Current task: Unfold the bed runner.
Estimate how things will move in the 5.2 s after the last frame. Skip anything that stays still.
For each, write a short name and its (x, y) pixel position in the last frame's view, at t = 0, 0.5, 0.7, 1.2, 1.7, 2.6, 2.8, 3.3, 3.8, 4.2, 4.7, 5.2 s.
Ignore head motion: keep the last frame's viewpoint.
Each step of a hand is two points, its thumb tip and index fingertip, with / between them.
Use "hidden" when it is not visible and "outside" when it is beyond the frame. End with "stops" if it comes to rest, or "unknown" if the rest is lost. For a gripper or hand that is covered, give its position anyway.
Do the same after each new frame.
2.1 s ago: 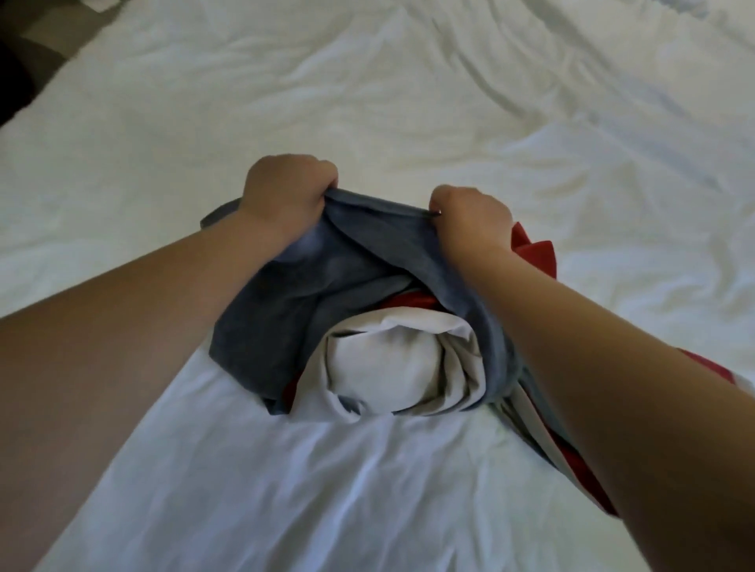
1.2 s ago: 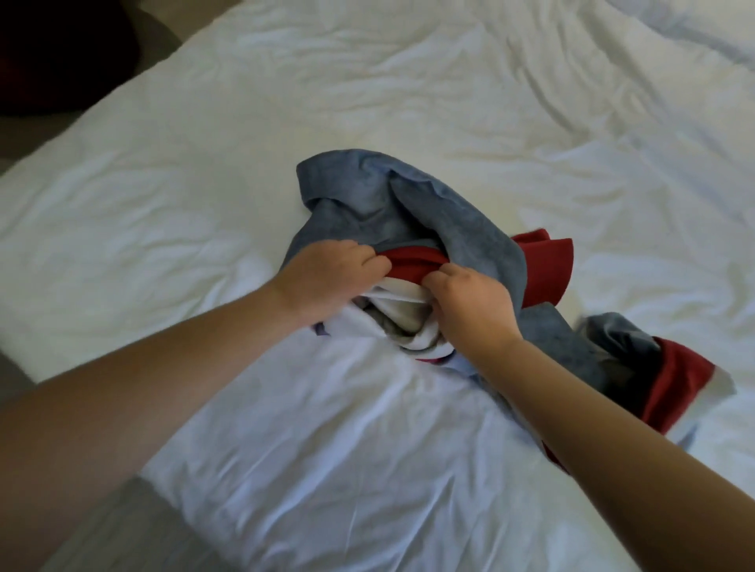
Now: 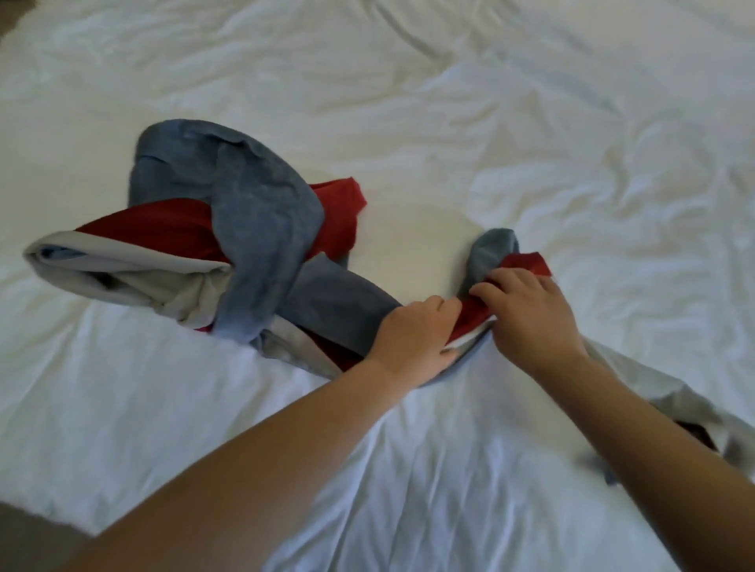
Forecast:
blue-gray bed runner with red stripe: (330, 301) (384, 336) (397, 336) (445, 372) (609, 383) (657, 373) (646, 327) (593, 335) (590, 346) (635, 398) (717, 482) outside
left hand: (455, 341)/(446, 321) (428, 428)/(441, 420) (486, 438)/(466, 422) (617, 392)/(630, 387) (637, 315)/(640, 318) (690, 318)/(711, 307) (677, 403)/(685, 397) (617, 423)/(611, 427) (621, 429)/(617, 425) (716, 512)/(705, 505) outside outside
right hand: (499, 319)/(478, 292) (496, 446)/(493, 437) (523, 458)/(501, 433) (674, 460)/(698, 421) outside/(754, 404) outside/(753, 342) (737, 425)/(737, 410) (675, 482)/(681, 460) (698, 461)/(695, 458) outside outside outside

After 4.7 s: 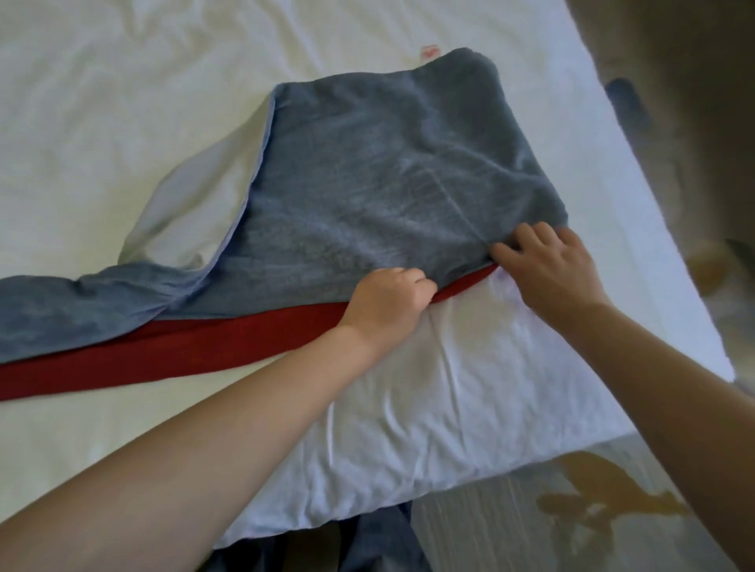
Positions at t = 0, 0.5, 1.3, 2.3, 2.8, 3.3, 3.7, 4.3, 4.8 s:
blue-gray bed runner with red stripe: (307, 242) (386, 260) (423, 272) (379, 226) (407, 278) (454, 265) (444, 231) (462, 238) (483, 242)
left hand: (412, 299)/(416, 299) (528, 330)/(533, 334) (544, 352)/(551, 332) (509, 249)/(510, 244) (450, 166)/(468, 166) (470, 132)/(479, 109) (441, 55)/(441, 59) (537, 74)/(543, 57) (598, 124)/(618, 122)
right hand: (528, 263)/(510, 256) (647, 317)/(629, 294) (644, 329)/(636, 332) (572, 287)/(560, 269) (567, 190)/(554, 182) (599, 132)/(578, 102) (609, 54)/(632, 57) (609, 116)/(595, 111) (608, 149)/(605, 151)

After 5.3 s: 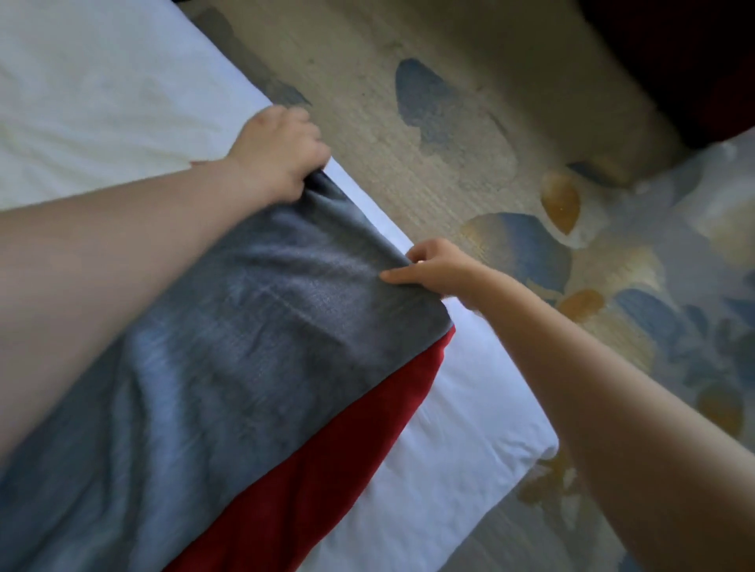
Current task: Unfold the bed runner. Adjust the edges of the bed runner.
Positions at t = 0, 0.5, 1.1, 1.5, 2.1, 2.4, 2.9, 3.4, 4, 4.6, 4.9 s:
blue-gray bed runner with red stripe: (218, 389) (242, 376) (281, 375) (284, 380) (311, 390) (314, 390) (261, 400) (263, 399) (92, 513) outside outside
left hand: (293, 165)/(310, 158) (333, 167)/(345, 164) (377, 212)/(395, 211) (415, 269)/(424, 258) (440, 236)/(457, 238) (438, 267)/(442, 249) (311, 221)/(322, 204) (288, 196)/(280, 173) (225, 404)/(211, 377) outside outside
right hand: (379, 277)/(394, 280) (450, 329)/(433, 317) (468, 311)/(485, 310) (491, 365)/(481, 347) (521, 336)/(559, 368) (496, 348)/(540, 367) (422, 271)/(422, 258) (408, 264)/(403, 243) (274, 388)/(274, 349) (358, 562)/(339, 550) (343, 505)/(327, 504)

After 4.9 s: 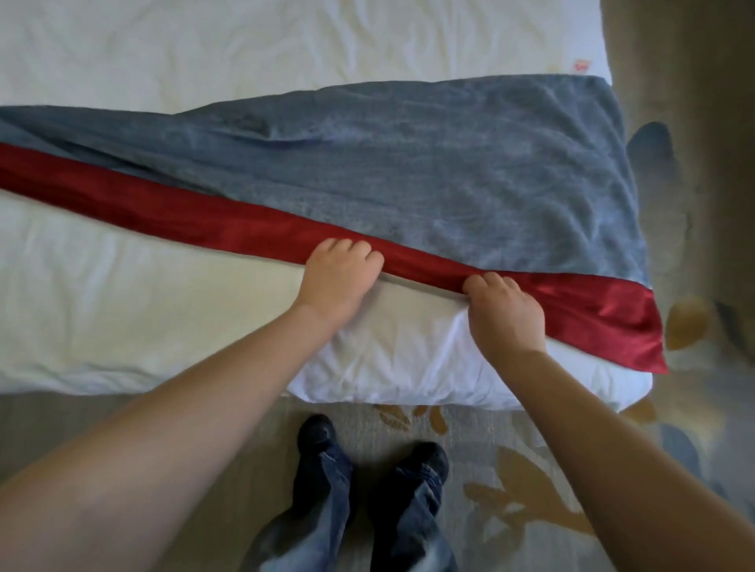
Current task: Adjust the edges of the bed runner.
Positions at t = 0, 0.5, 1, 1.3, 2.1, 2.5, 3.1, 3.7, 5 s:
blue-gray bed runner with red stripe: (336, 195) (344, 233) (375, 232) (388, 232) (373, 241) (337, 230) (394, 216) (431, 170) (178, 140)
left hand: (352, 274)/(362, 277) (322, 404)/(338, 389) (386, 391)/(408, 383) (450, 371)/(462, 366) (340, 158)/(353, 150) (316, 121)/(312, 108) (344, 93)/(345, 97) (435, 39)/(438, 44) (173, 55)/(170, 55)
right hand: (488, 303)/(475, 296) (495, 423)/(467, 396) (589, 405)/(561, 387) (626, 404)/(612, 390) (492, 175)/(489, 178) (466, 114)/(443, 83) (504, 86)/(495, 86) (596, 41)/(589, 43) (235, 53)/(252, 37)

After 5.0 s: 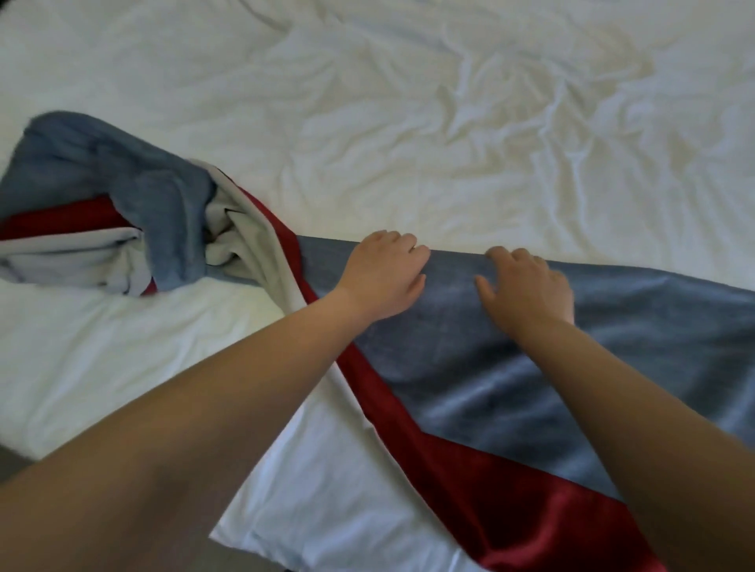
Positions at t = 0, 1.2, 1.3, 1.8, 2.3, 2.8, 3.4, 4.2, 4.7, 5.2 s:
blue-gray bed runner with red stripe: (401, 342) (289, 291) (285, 298) (280, 346) (271, 369) (310, 375) (360, 395) (273, 332) (172, 309) (128, 319)
left hand: (423, 270)/(414, 261) (188, 291)/(187, 301) (183, 299)/(181, 312) (119, 405)/(125, 411) (89, 529)/(108, 514) (245, 522)/(244, 508) (294, 521)/(319, 508) (193, 345)/(193, 318) (61, 230)/(88, 232) (19, 312)/(15, 315)
right hand: (477, 274)/(492, 255) (240, 319)/(240, 322) (239, 331)/(236, 336) (213, 472)/(192, 463) (220, 554)/(198, 536) (356, 507)/(344, 480) (395, 571)/(381, 556) (232, 385)/(250, 366) (68, 242)/(122, 225) (69, 316)/(73, 311)

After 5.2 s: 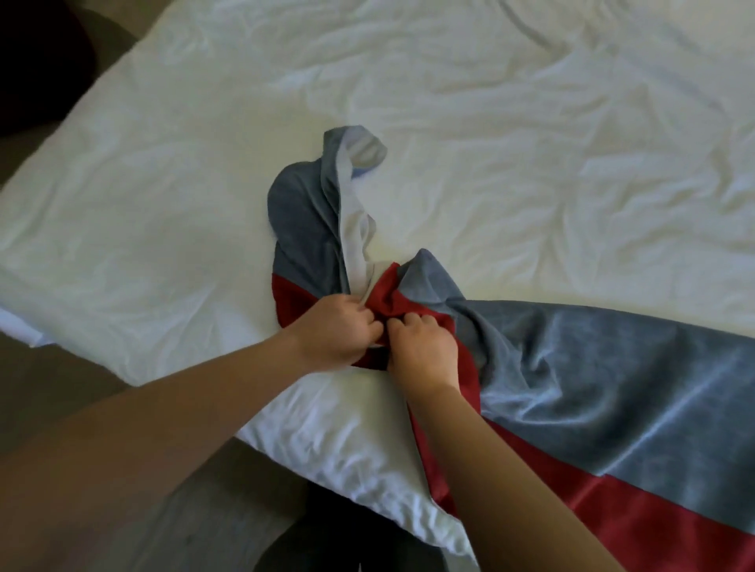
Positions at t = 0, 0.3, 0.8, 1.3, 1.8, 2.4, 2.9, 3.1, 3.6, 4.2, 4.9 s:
blue-gray bed runner with red stripe: (501, 372) (510, 359) (475, 311) (407, 267) (399, 286) (487, 341) (502, 347) (483, 304) (437, 264) (386, 259) (410, 294)
left hand: (351, 337)/(351, 341) (345, 304)/(360, 307) (327, 205)/(335, 213) (182, 223)/(197, 232) (232, 237)/(234, 238) (387, 271)/(408, 262) (376, 213)/(383, 218) (356, 107)/(368, 117) (273, 165)/(282, 166) (295, 252)/(286, 255) (350, 237)/(359, 219)
right hand: (398, 347)/(397, 341) (383, 338)/(406, 329) (361, 266)/(381, 243) (357, 246)/(360, 234) (350, 250)/(352, 243) (408, 264)/(399, 259) (424, 287)/(422, 295) (398, 242)/(395, 251) (340, 261)/(343, 256) (342, 329)/(345, 330) (398, 231)/(383, 221)

